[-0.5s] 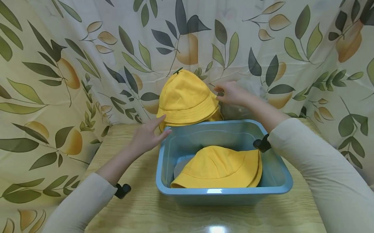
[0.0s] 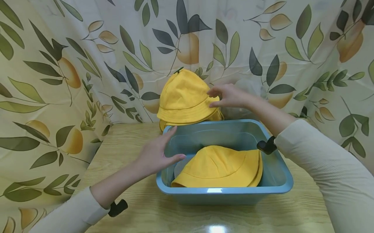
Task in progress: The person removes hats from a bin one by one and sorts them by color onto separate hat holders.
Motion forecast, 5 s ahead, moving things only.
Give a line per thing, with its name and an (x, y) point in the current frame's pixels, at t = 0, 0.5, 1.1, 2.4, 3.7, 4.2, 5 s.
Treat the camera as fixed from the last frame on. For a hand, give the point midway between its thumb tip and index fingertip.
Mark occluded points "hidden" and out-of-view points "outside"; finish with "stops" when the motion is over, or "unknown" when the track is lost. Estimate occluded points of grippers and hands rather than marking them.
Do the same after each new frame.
yellow bucket hat: (219, 168) (219, 168) (219, 168) (217, 168) (207, 146) (198, 136) (199, 136)
left hand: (188, 141) (188, 158) (189, 163) (188, 161) (183, 153) (177, 143) (185, 104)
right hand: (216, 101) (207, 110) (193, 134) (213, 154) (221, 123) (230, 117) (216, 101)

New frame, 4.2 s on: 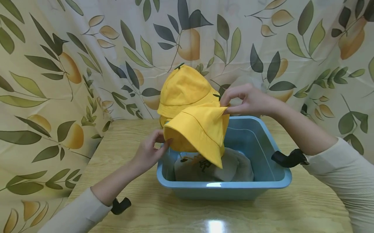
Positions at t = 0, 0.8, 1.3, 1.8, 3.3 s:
yellow bucket hat: (199, 132) (200, 131) (203, 120) (198, 107) (198, 74)
left hand: (177, 139) (186, 99) (180, 87) (166, 87) (155, 103)
right hand: (230, 113) (216, 97) (228, 101) (250, 120) (266, 78)

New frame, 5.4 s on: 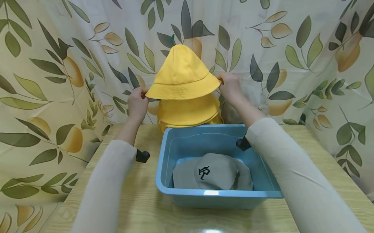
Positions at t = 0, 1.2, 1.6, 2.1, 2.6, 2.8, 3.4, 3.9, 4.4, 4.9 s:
yellow bucket hat: (182, 74) (188, 102) stops
left hand: (156, 94) (166, 118) (168, 120) (177, 133) (181, 152) (183, 159) (185, 166) (184, 166) unknown
right hand: (226, 81) (226, 107) (229, 103) (225, 105) (215, 117) (208, 125) (208, 150) (219, 159) (222, 156) (219, 148)

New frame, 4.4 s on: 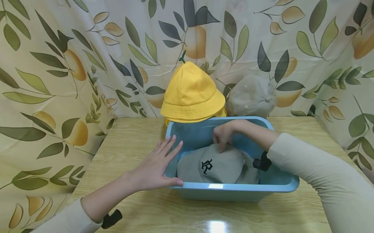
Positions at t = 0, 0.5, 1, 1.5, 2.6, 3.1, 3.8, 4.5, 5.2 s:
gray baseball cap with black letter: (214, 165) (214, 162) (216, 145) (222, 137) (227, 146) (221, 139) (223, 138) (236, 118) (257, 36)
right hand: (228, 150) (225, 142) (232, 126) (243, 114) (228, 119) (250, 127) (260, 134) (286, 124) (301, 70)

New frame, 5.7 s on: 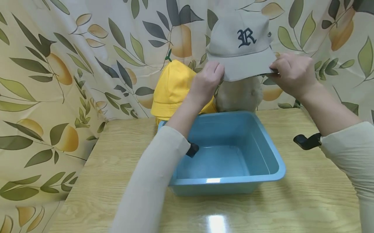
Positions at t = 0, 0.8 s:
gray baseball cap with black letter: (241, 45) (243, 87)
left hand: (222, 70) (235, 100)

